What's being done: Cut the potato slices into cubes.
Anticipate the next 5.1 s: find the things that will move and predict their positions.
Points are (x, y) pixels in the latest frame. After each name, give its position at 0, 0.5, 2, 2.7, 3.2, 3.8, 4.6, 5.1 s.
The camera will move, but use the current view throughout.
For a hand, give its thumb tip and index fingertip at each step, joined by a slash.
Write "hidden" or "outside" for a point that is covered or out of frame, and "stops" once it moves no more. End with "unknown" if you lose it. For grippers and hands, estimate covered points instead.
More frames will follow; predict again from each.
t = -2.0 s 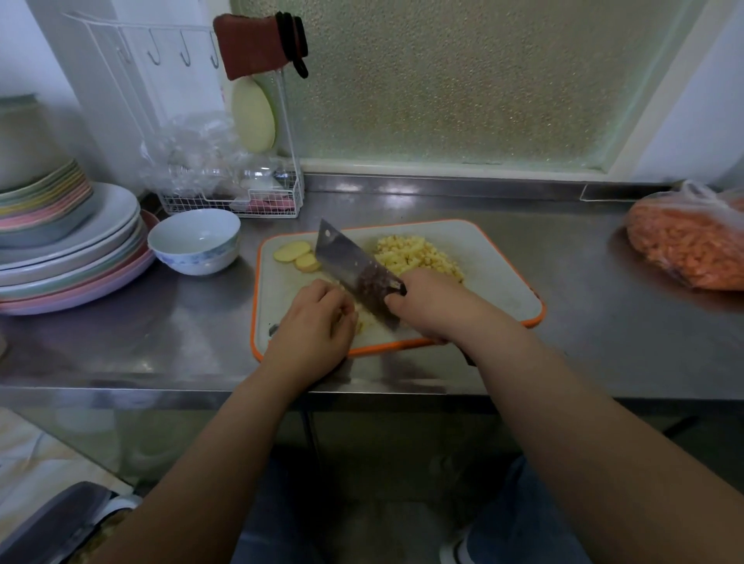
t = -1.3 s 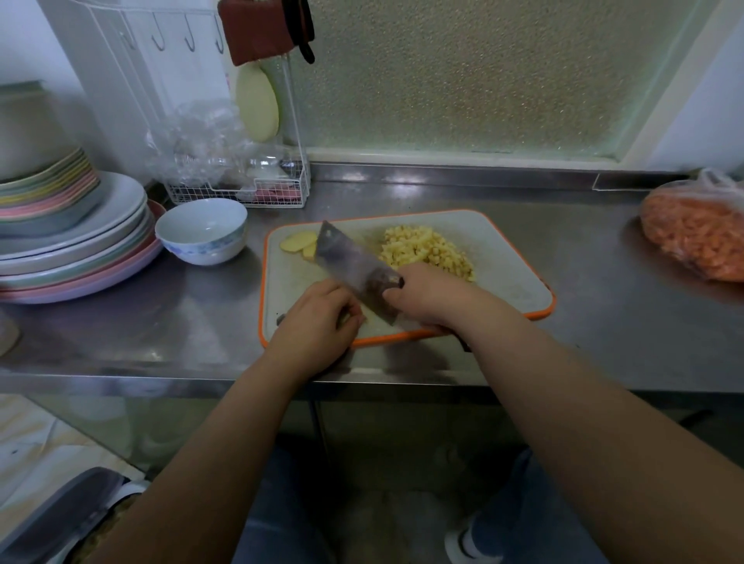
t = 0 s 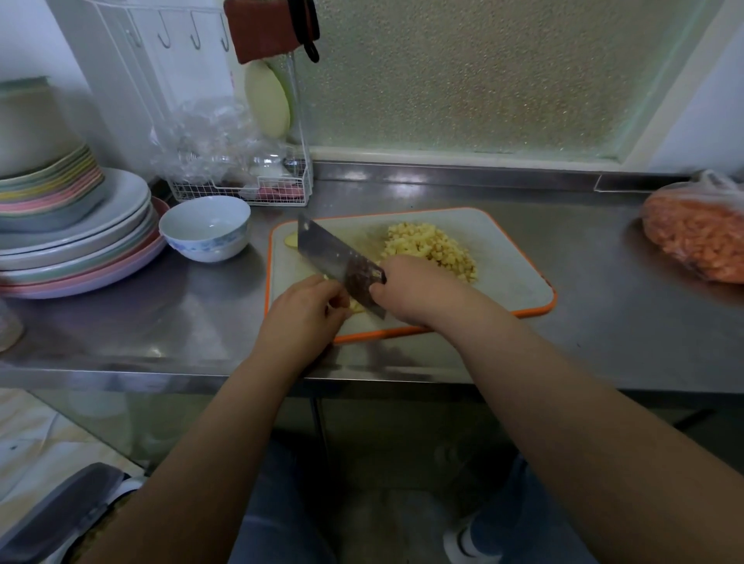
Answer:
cleaver with black handle: (353, 270) (351, 268) (425, 258) (380, 286) (438, 256) (418, 273) (466, 246) (471, 268)
bunch of cut potato pieces: (355, 305) (349, 307) (394, 284) hidden hidden hidden hidden hidden
left hand: (347, 310)/(342, 306) (344, 307)/(343, 308) (367, 273)/(371, 268) (285, 270)/(288, 252) (300, 269)/(309, 256) (318, 266)/(327, 257) (422, 268)/(436, 203) (448, 278)/(481, 227)
right hand: (375, 282)/(383, 288) (372, 283)/(379, 289) (436, 272)/(442, 283) (398, 292)/(414, 303) (456, 259)/(477, 273) (441, 276)/(458, 286) (480, 256)/(506, 245) (484, 272)/(512, 255)

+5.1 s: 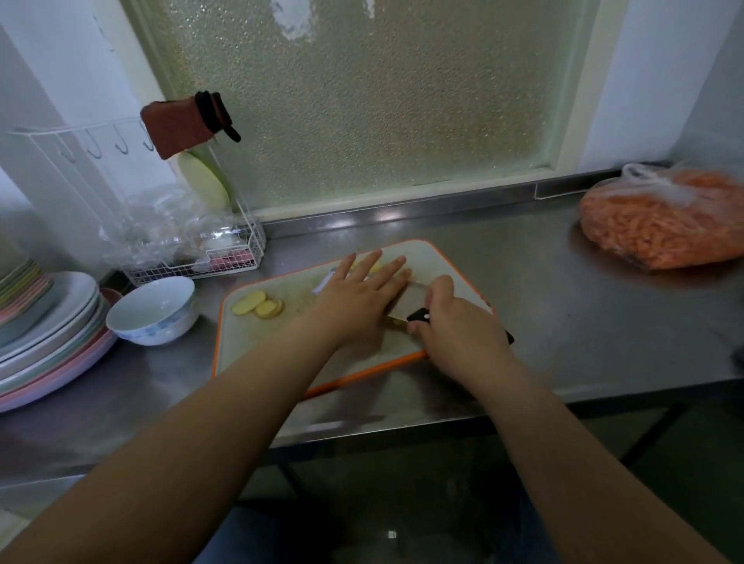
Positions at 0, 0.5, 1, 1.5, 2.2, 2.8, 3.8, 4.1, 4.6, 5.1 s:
cleaver with black handle: (395, 309) (454, 290) (429, 267) (381, 281) (362, 285) (346, 298) (332, 316) (321, 325) (314, 325) (311, 321)
stack of round potato slices: (258, 305) (258, 305) (258, 305) (269, 306) (266, 294) (298, 349) (296, 348) (302, 345) (309, 347) (315, 354)
left hand: (387, 318)/(407, 264) (375, 276)/(362, 248) (371, 284)/(395, 268) (268, 294)/(257, 295) (244, 280)/(257, 271) (276, 309)/(280, 309) (296, 357)/(295, 333) (311, 359)/(298, 335) (324, 355)/(297, 342) (308, 343)/(305, 347)
right hand: (408, 311)/(432, 289) (476, 303)/(502, 299) (446, 288)/(471, 290) (399, 293)/(411, 291) (383, 295)/(392, 292) (365, 304)/(373, 303) (351, 315)/(354, 318) (336, 311)/(347, 337) (323, 311)/(347, 335) (340, 334)/(346, 336)

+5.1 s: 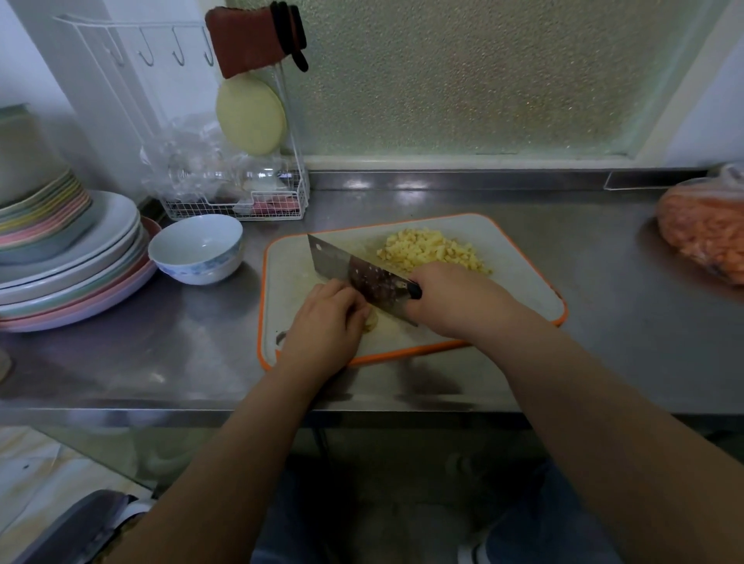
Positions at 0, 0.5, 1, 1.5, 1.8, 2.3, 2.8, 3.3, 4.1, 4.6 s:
cleaver with black handle: (379, 285) (380, 287) (375, 293) (376, 284) (368, 294) (368, 285) (356, 297) (358, 296) (363, 287) (350, 297)
stack of round potato slices: (366, 320) (366, 320) (364, 323) (362, 321) (361, 323) (357, 324) (355, 327) stops
left hand: (365, 308)/(361, 311) (358, 309)/(357, 311) (357, 309)/(356, 308) (353, 312)/(350, 316) (353, 312)/(350, 314) (347, 316)/(346, 318) (345, 316)/(345, 319) (343, 316)/(344, 319) (340, 319)/(339, 323) (339, 322)/(339, 325)
right hand: (409, 303)/(416, 306) (400, 306)/(406, 312) (398, 311)/(405, 314) (399, 304)/(411, 312) (395, 312)/(400, 314) (389, 310)/(403, 314) (378, 317)/(386, 319) (379, 315)/(398, 320) (387, 309)/(400, 318) (381, 317)/(389, 326)

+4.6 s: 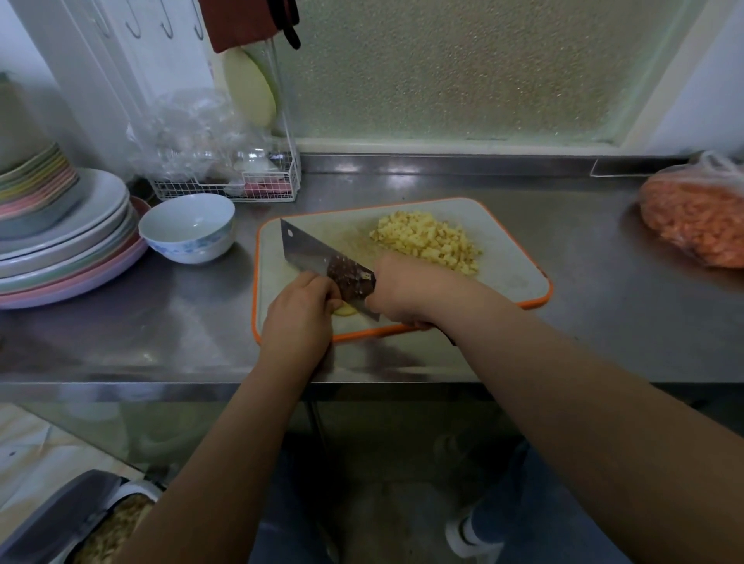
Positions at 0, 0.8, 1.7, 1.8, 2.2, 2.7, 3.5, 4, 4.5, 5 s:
cleaver with black handle: (344, 273) (339, 266) (348, 269) (344, 266) (334, 282) (341, 268) (316, 273) (344, 264) (341, 290) (327, 312)
stack of round potato slices: (343, 307) (343, 304) (342, 306) (343, 304) (338, 310) (338, 305) (330, 308) (339, 298) (346, 290) (355, 287)
left hand: (332, 299)/(333, 302) (330, 293)/(333, 295) (332, 306)/(329, 306) (334, 306)/(329, 306) (328, 305)/(330, 307) (329, 306)/(327, 308) (324, 304)/(326, 306) (330, 300)/(327, 301) (334, 222)/(325, 255) (359, 265)/(338, 291)
right hand: (374, 293)/(382, 302) (370, 284)/(375, 289) (366, 289)/(376, 296) (364, 288)/(375, 294) (365, 295)/(374, 301) (361, 290)/(374, 301) (347, 294)/(349, 298) (364, 285)/(377, 298) (356, 304)/(372, 290) (355, 318)/(361, 289)

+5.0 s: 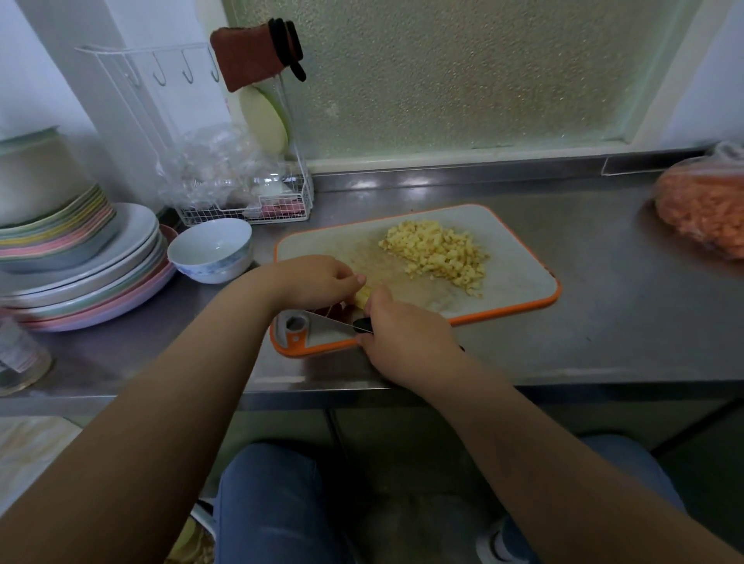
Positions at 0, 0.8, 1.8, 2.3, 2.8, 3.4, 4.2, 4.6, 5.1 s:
cleaver with black handle: (337, 322) (413, 258) (407, 266) (381, 276) (387, 267) (368, 270) (362, 274) (376, 259) (358, 277)
left hand: (366, 276)/(349, 303) (363, 319)/(383, 270) (375, 306)/(338, 288) (371, 316)/(358, 280) (370, 305)/(365, 293) (369, 303)/(367, 296) (364, 302)/(362, 298) (366, 300)/(359, 296) (361, 304)/(357, 301)
right hand: (363, 327)/(368, 299) (431, 259)/(430, 298) (421, 258)/(425, 287) (395, 271)/(407, 294) (402, 266)/(414, 282) (388, 280)/(391, 279) (386, 282)/(389, 283) (394, 271)/(401, 276) (384, 286)/(385, 288)

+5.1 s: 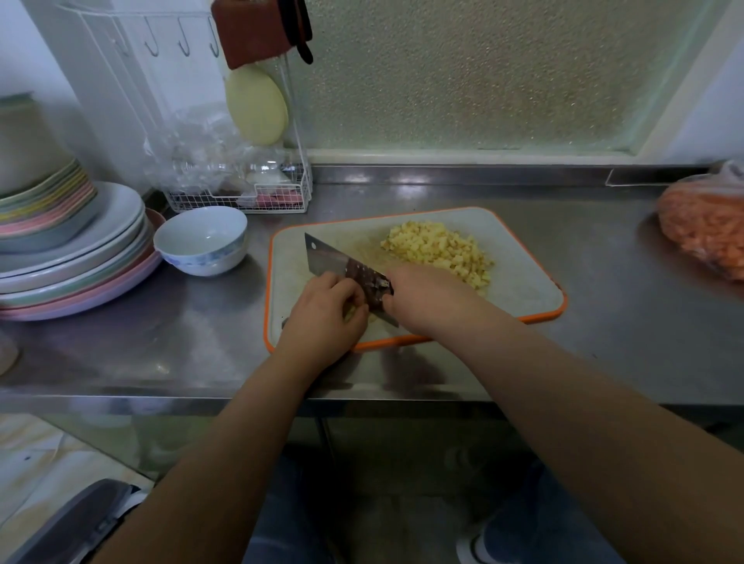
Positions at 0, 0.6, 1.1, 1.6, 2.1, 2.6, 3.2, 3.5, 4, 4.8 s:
cleaver with black handle: (362, 279) (375, 272) (359, 284) (369, 271) (346, 283) (357, 280) (354, 277) (352, 277) (340, 286) (357, 277)
left hand: (362, 307)/(357, 304) (369, 313)/(359, 307) (359, 314)/(359, 310) (353, 314)/(349, 310) (348, 313)/(347, 310) (342, 312)/(343, 311) (343, 312)/(343, 313) (334, 309)/(336, 309) (336, 313)/(338, 316) (336, 336)/(336, 317)
right hand: (389, 290)/(389, 292) (396, 284)/(401, 288) (384, 294)/(388, 298) (390, 284)/(396, 288) (377, 292)/(375, 292) (378, 288)/(382, 289) (374, 288)/(376, 289) (376, 287)/(381, 291) (368, 305)/(366, 306) (377, 290)/(380, 292)

